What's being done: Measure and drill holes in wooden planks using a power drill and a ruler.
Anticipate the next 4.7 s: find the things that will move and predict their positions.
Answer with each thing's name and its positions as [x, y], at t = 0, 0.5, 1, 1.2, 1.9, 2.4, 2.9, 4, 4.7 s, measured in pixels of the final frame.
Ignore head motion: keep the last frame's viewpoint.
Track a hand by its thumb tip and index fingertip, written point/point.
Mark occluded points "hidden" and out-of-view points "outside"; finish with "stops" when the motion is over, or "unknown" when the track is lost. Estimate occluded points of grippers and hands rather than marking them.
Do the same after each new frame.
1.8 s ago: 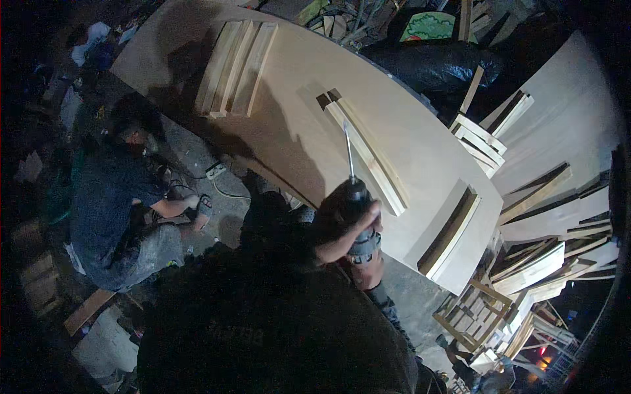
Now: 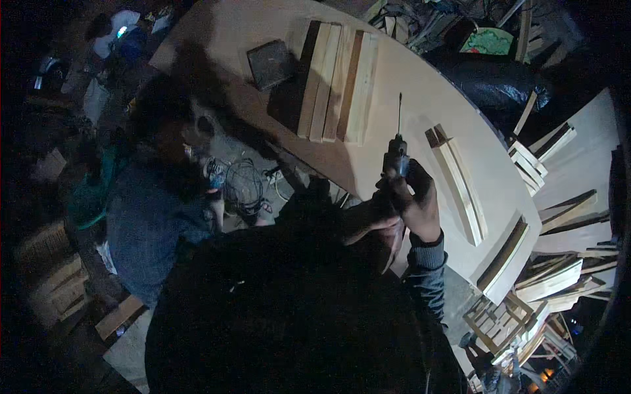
red power drill: [391, 202] [392, 208] [417, 235] [428, 245] [442, 262] [436, 257] [428, 247] [406, 240] [405, 240]
blue angle grinder: hidden hidden [346, 170] [355, 169] [380, 149] [384, 152] [387, 161] [386, 172] [384, 174]
left hand: [388, 211]/[393, 198] [195, 233]/[207, 229] [303, 185]/[302, 170] [325, 175]/[324, 155] [370, 173]/[369, 149] [358, 175]/[370, 158] [378, 184]/[372, 149] [373, 192]/[364, 163] [366, 198]/[361, 164]
right hand: [397, 170]/[393, 163] [405, 185]/[395, 188] [437, 202]/[422, 196] [464, 216]/[446, 204] [477, 241]/[462, 232] [463, 221]/[444, 222] [441, 219]/[428, 223] [412, 217]/[407, 220] [410, 217]/[408, 217]

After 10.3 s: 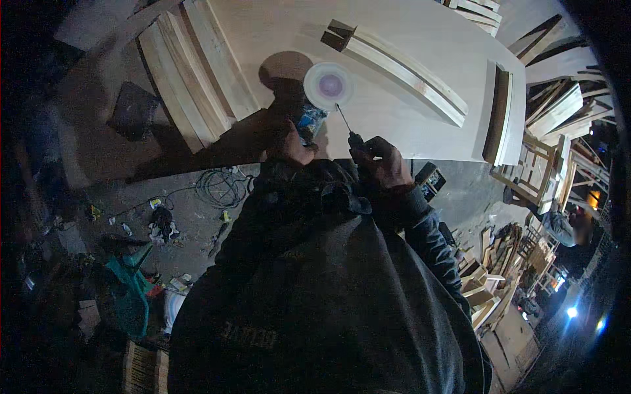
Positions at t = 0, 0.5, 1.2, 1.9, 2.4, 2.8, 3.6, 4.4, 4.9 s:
red power drill: [370, 175] [369, 177] [371, 177] [369, 176] [369, 176] [370, 173] [371, 174] [371, 174] [395, 188]
blue angle grinder: [314, 113] [311, 114] [315, 113] [314, 113] [315, 112] [315, 114] [316, 113] [315, 113] [301, 108]
left hand: [316, 148]/[287, 118] [312, 148]/[286, 119] [317, 145]/[288, 118] [313, 147]/[285, 115] [316, 148]/[287, 116] [315, 146]/[290, 121] [317, 148]/[290, 118] [313, 149]/[291, 126] [299, 142]/[281, 114]
right hand: [359, 153]/[362, 152] [357, 153]/[364, 153] [359, 154]/[368, 154] [358, 159]/[362, 147] [361, 160]/[360, 147] [361, 153]/[359, 152] [361, 154]/[360, 153] [361, 154]/[360, 151] [398, 161]/[388, 152]

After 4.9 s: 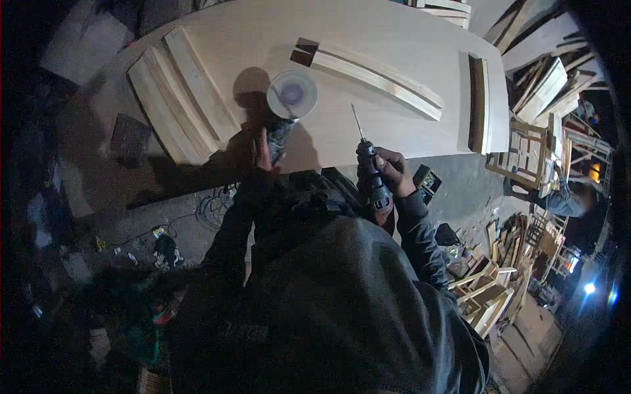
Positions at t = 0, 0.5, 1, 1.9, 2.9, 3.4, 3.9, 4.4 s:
red power drill: [375, 187] [381, 187] [390, 193] [375, 192] [363, 187] [353, 173] [354, 171] [352, 167]
left hand: [283, 156]/[264, 132] [259, 167]/[259, 147] [276, 163]/[259, 140] [276, 166]/[262, 144] [276, 165]/[262, 143] [275, 159]/[261, 138] [274, 154]/[262, 133] [263, 164]/[256, 147]
right hand: [374, 161]/[365, 155] [385, 161]/[370, 155] [392, 167]/[384, 157] [376, 165]/[364, 151] [352, 162]/[354, 149] [334, 157]/[337, 140] stops

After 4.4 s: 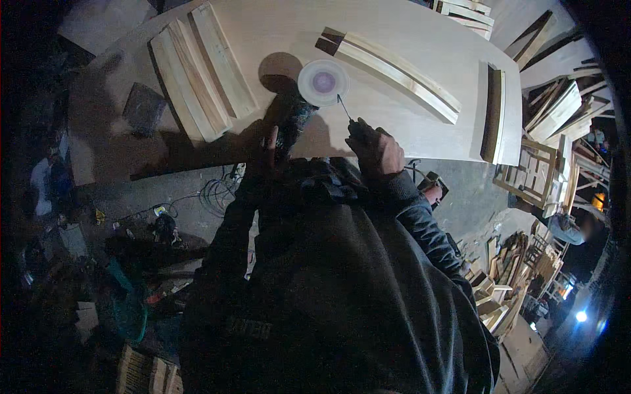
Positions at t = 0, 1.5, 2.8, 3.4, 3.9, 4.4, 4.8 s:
red power drill: [370, 158] [359, 175] [444, 234] [439, 258] [460, 248] [453, 225] [453, 228]
blue angle grinder: [301, 110] [118, 109] hidden hidden hidden hidden hidden
pair of curved wooden planks: [399, 74] [399, 74] [399, 74] [417, 89] [399, 135] [393, 132] [392, 140]
left hand: [278, 148]/[273, 131] [104, 187]/[98, 183] [454, 235]/[447, 233] [395, 83]/[407, 59] [388, 147]/[415, 131] [383, 137]/[405, 127] [380, 146]/[403, 141]
right hand: [354, 141]/[360, 127] [375, 144]/[383, 131] [416, 258]/[450, 253] [426, 269]/[425, 268] [455, 279]/[468, 264] [452, 261]/[467, 238] [453, 262]/[466, 242]

